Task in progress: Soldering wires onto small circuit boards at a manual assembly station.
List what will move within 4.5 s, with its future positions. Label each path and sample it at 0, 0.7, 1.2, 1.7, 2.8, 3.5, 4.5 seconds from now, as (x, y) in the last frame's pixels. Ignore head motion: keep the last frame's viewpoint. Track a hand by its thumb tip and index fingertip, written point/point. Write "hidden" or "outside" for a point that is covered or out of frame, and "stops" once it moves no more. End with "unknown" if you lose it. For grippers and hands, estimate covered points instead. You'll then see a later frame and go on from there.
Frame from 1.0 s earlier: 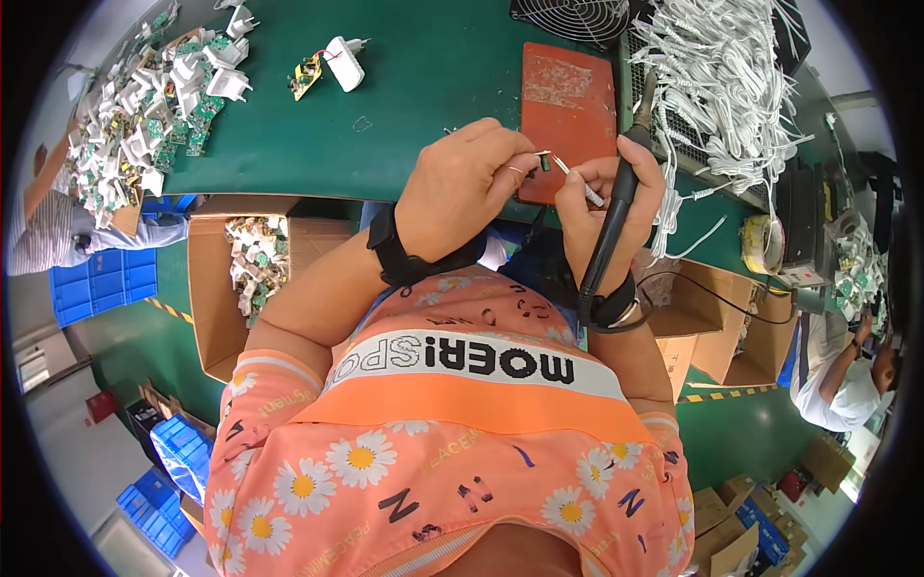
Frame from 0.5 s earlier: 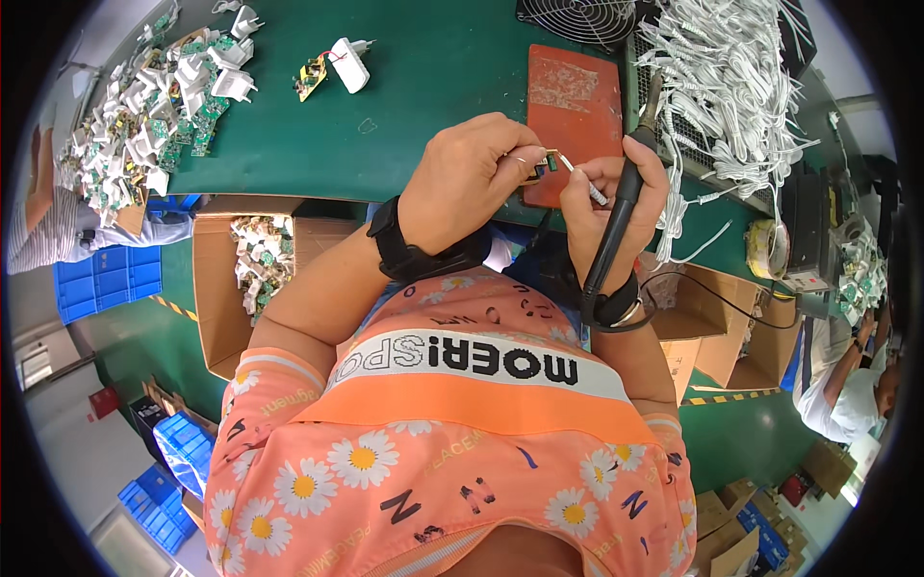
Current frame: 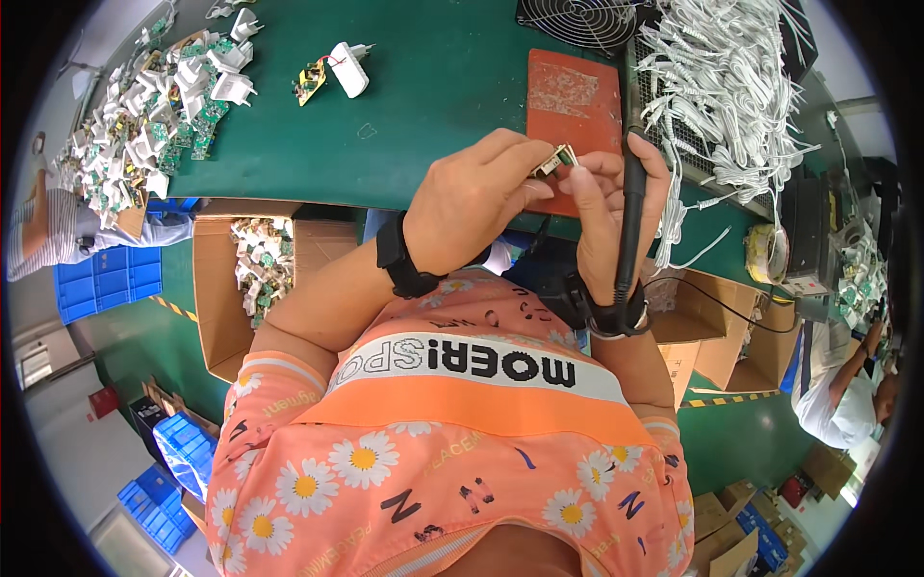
black soldering iron: (632, 202) (616, 201) (601, 195) (608, 195) (563, 203) (619, 260) (630, 256)
small green circuit board: (550, 163) (551, 164) (547, 163) (542, 161) (517, 185) stops
white cable: (579, 172) (590, 186) (580, 176) (586, 178) (546, 196) (548, 202) (553, 203)
right hand: (575, 174)/(628, 135) (570, 177)/(610, 139) (562, 170)/(594, 136) (565, 167)/(608, 130) (529, 209)/(548, 160) (593, 239)/(598, 222) (602, 235)/(612, 216)

